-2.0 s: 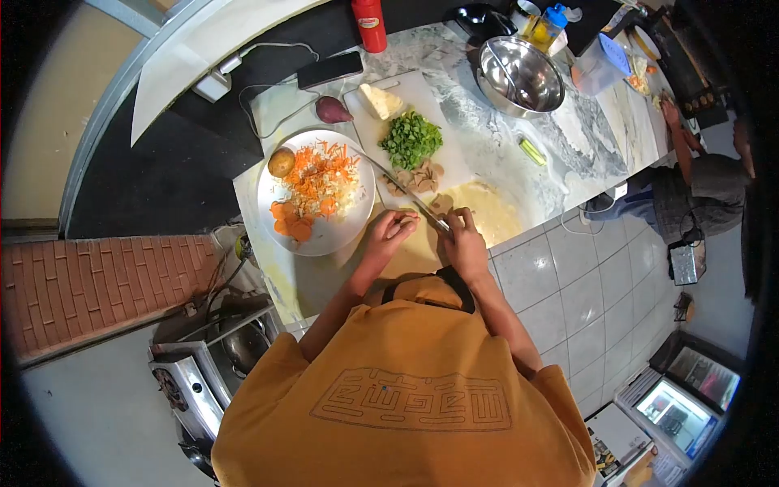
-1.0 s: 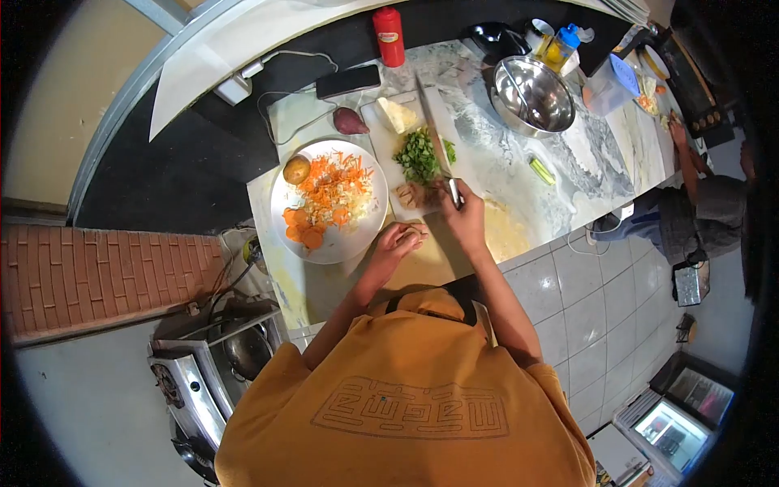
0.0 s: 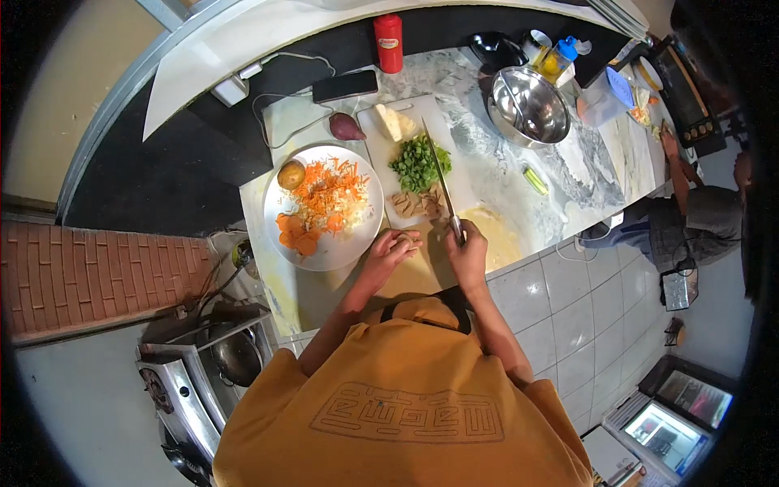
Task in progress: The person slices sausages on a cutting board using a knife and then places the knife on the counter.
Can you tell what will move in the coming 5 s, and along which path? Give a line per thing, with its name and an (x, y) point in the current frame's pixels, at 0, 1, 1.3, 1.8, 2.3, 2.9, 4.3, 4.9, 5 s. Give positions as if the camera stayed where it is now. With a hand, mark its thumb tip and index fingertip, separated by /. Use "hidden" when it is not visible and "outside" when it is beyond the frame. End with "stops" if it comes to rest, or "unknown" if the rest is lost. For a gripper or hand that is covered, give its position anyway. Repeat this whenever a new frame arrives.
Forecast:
long kitchen knife: (443, 183) (482, 216) (475, 214) (481, 214) (475, 212) (474, 210) (486, 210) (483, 208) (478, 210)
brown sausage piece: (411, 237) (464, 183) (457, 187) (466, 190) (462, 189) (462, 188) (454, 178) (462, 180) (460, 180)
left hand: (406, 242)/(411, 238) (473, 196)/(465, 181) (465, 198)/(461, 181) (466, 201)/(467, 185) (462, 197)/(460, 187) (462, 195)/(460, 189) (454, 187)/(453, 171) (463, 187)/(464, 175) (463, 188)/(465, 176)
right hand: (451, 230)/(455, 224) (486, 255)/(484, 259) (482, 254)/(481, 258) (485, 256)/(486, 262) (484, 255)/(490, 260) stops

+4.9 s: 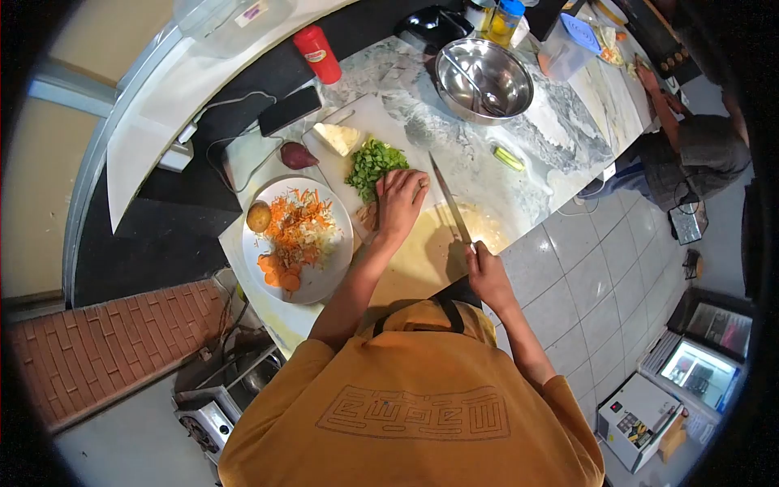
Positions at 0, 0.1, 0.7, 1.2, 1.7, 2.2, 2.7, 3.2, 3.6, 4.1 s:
long kitchen knife: (453, 206) (448, 209) (441, 204) (440, 204) (437, 206) (439, 212) (443, 208) (440, 207) (435, 205) (433, 204)
right hand: (469, 249)/(477, 255) (465, 251)/(472, 253) (453, 249)/(463, 252) (453, 249)/(462, 253) (449, 247)/(458, 250) (454, 254)/(465, 253) (456, 248)/(464, 254) (454, 248)/(462, 252) (448, 249)/(458, 251) (446, 248)/(456, 248)

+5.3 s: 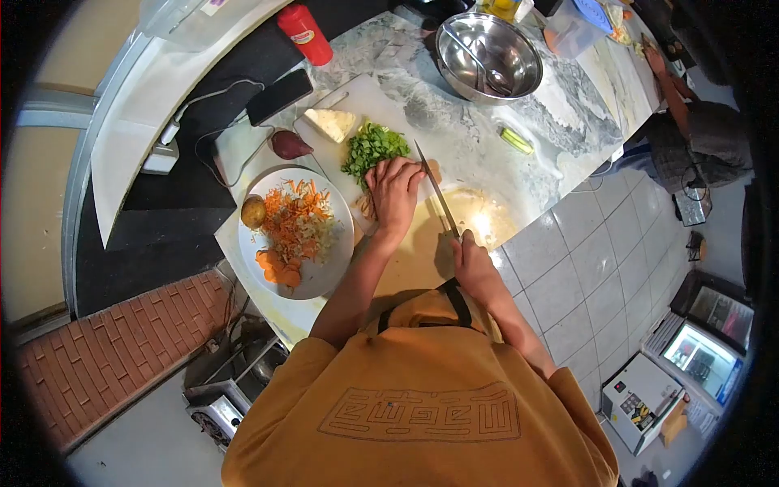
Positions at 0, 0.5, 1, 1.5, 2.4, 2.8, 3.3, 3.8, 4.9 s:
long kitchen knife: (442, 198) (437, 195) (447, 196) (442, 197) (441, 197) (438, 197) (435, 195) (433, 195) (462, 199)
right hand: (454, 243)/(465, 246) (452, 238)/(463, 240) (462, 240)/(472, 244) (459, 239)/(468, 243) (456, 239)/(466, 244) (453, 240)/(464, 241) (448, 241)/(461, 242) (445, 239)/(458, 239) (477, 235)/(481, 253)

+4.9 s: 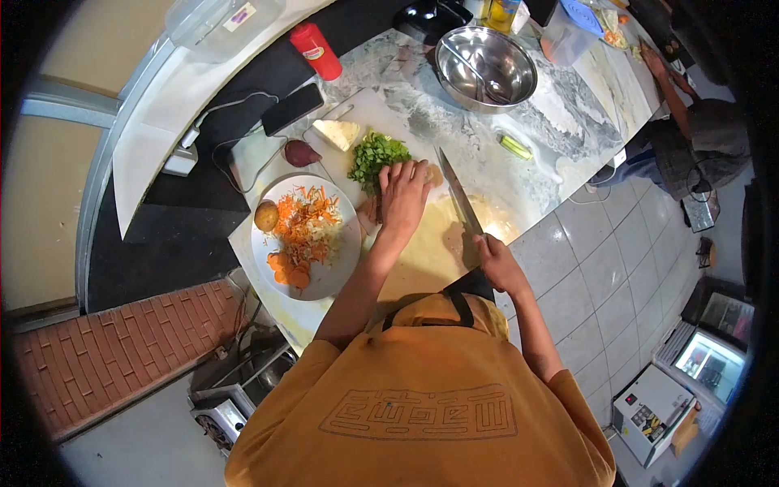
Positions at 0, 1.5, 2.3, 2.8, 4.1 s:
long kitchen knife: (463, 203) (462, 222) (416, 240) (432, 221) (448, 211)
brown sausage piece: hidden (433, 178) (378, 202) (377, 206) hidden
left hand: (430, 184)/(426, 164) (433, 187)/(438, 161) (382, 215)/(378, 188) (382, 210)/(375, 186) (419, 180)/(415, 169)
right hand: (477, 237)/(482, 255) (474, 244)/(471, 261) (435, 264)/(440, 276) (455, 253)/(467, 254) (464, 244)/(470, 251)

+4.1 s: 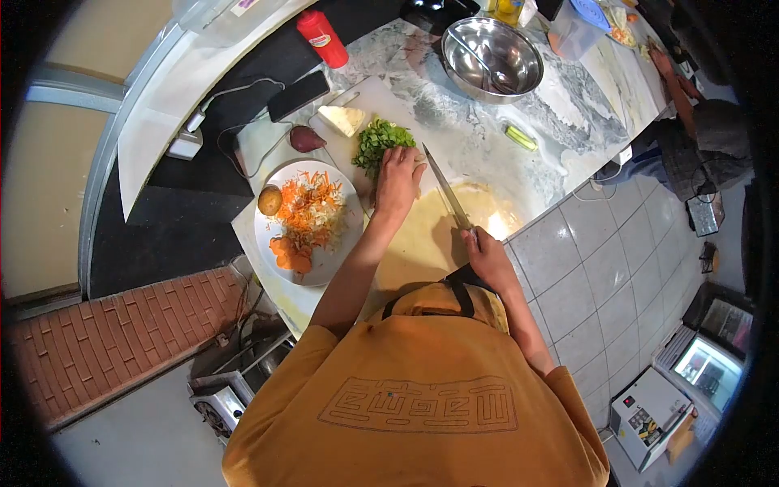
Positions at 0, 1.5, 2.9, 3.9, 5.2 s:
right hand: (466, 232)/(472, 239) (453, 241)/(467, 240) (458, 230)/(468, 229) stops

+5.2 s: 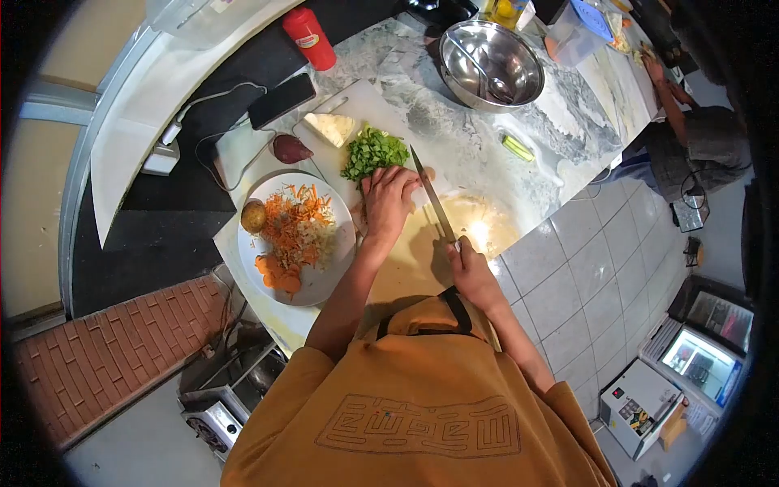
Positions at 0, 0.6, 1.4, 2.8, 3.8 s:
long kitchen knife: (437, 205) (448, 205) (428, 225) (464, 148) (464, 148)
white cutting board: (366, 150) (366, 150) (366, 150) (371, 160) (394, 188)
brown sausage piece: (419, 178) (425, 180) (389, 205) hidden hidden
left hand: (417, 185)/(418, 181) (426, 190)/(422, 171) (401, 204)/(392, 188) (391, 234)/(349, 230) (393, 268)/(375, 257)
right hand: (451, 248)/(459, 253) (462, 241)/(461, 251) (452, 267)/(457, 264) (435, 182)/(427, 152) (446, 239)/(442, 204)

